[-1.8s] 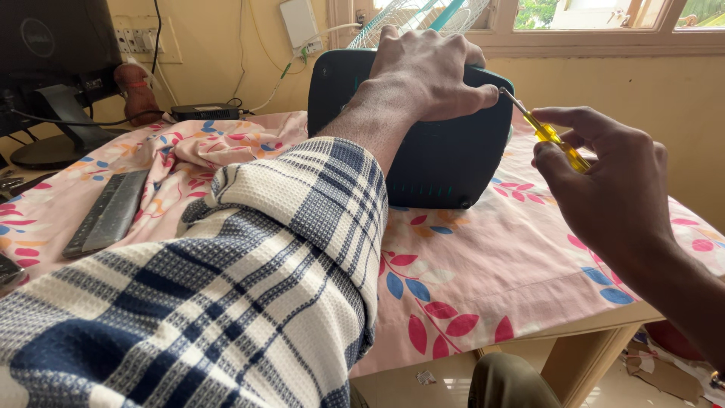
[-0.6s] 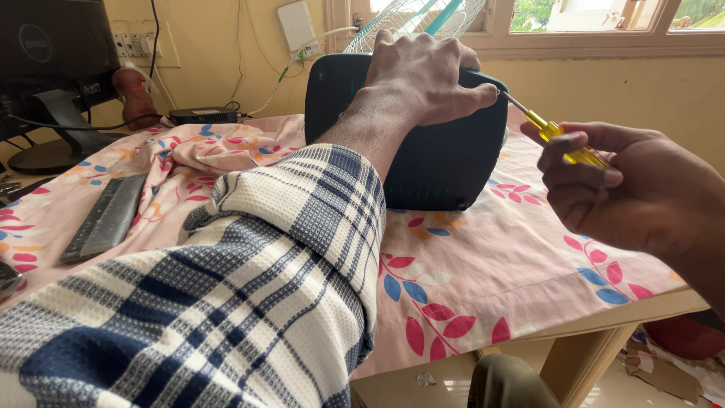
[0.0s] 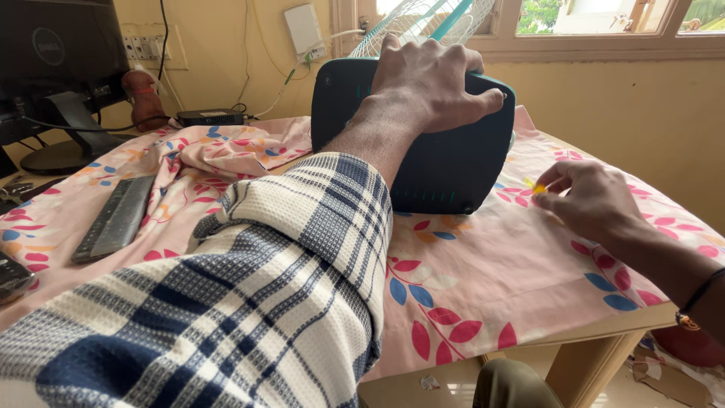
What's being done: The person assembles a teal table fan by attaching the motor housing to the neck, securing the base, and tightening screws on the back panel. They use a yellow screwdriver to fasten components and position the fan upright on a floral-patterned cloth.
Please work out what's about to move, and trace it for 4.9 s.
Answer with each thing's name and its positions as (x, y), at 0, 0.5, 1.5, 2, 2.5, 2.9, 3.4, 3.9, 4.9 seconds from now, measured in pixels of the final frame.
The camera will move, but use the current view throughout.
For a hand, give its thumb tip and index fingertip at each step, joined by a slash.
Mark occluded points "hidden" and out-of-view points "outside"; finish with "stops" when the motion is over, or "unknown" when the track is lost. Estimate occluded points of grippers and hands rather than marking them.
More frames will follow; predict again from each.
teal table fan: (426, 134) (427, 133) (423, 132) (428, 130) (434, 130) (438, 131) (435, 117) (444, 99) (418, 124)
yellow screwdriver: (537, 188) (548, 212) stops
left hand: (498, 102)/(472, 75) (498, 103)/(473, 76) (502, 105)/(471, 75) (500, 102)/(478, 62) (504, 101)/(473, 62) (508, 105)/(470, 74) (490, 126)/(466, 73) (458, 161)/(438, 102) (426, 257)/(410, 180)
right hand: (534, 198)/(542, 184) (534, 72)/(514, 84) (538, 117)/(518, 115) (487, 107)/(477, 114) (465, 95)/(455, 103) (457, 91)/(447, 102) (459, 67)/(449, 83) (475, 26)/(488, 23) (418, 49)/(443, 16)

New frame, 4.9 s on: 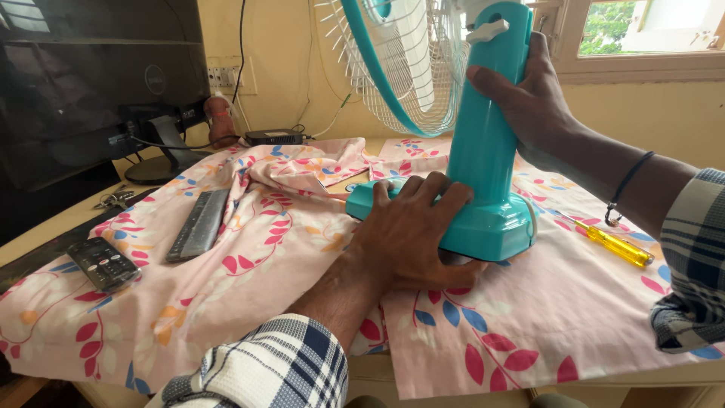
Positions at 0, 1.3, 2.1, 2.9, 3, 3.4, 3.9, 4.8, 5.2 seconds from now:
teal table fan: (470, 142) (472, 164) (472, 162) (475, 159) (476, 154) (477, 155) (476, 153) (465, 145) (466, 142)
left hand: (475, 270)/(461, 195) (486, 274)/(474, 207) (476, 265)/(466, 192) (474, 184)/(428, 152) (480, 173)/(433, 150) (517, 170)/(492, 154) (516, 169)/(480, 150) (508, 159)/(457, 135) (508, 159)/(452, 140)
right hand: (473, 73)/(498, 40) (472, 146)/(472, 123) (477, 149)/(474, 122) (489, 201)/(521, 148) (495, 204)/(538, 148) (486, 249)/(525, 191) (487, 245)/(523, 186) (508, 231)/(520, 186) (549, 221)/(545, 216)

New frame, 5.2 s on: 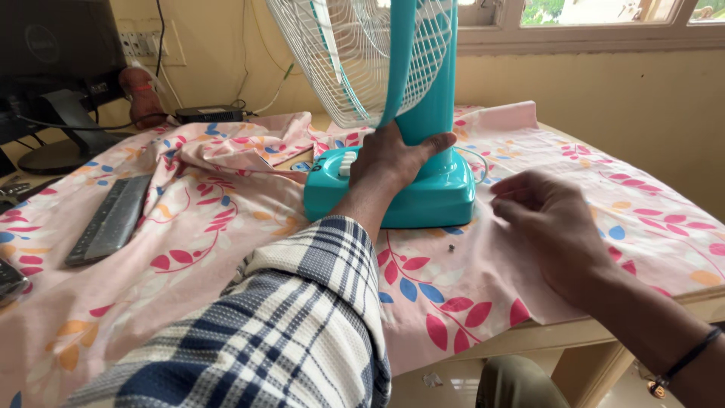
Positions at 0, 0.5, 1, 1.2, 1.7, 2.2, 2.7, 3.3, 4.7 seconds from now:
left hand: (454, 139)/(398, 120) (451, 142)/(404, 124) (450, 150)/(405, 113) (454, 150)/(413, 118) (453, 122)/(406, 134) (456, 124)/(406, 117) (421, 169)/(389, 135) (420, 163)/(387, 139) (409, 169)/(386, 151)
right hand: (494, 202)/(491, 197) (448, 240)/(460, 237) (484, 210)/(484, 205) (478, 196)/(489, 174) (444, 213)/(440, 155) (450, 212)/(451, 160) stops

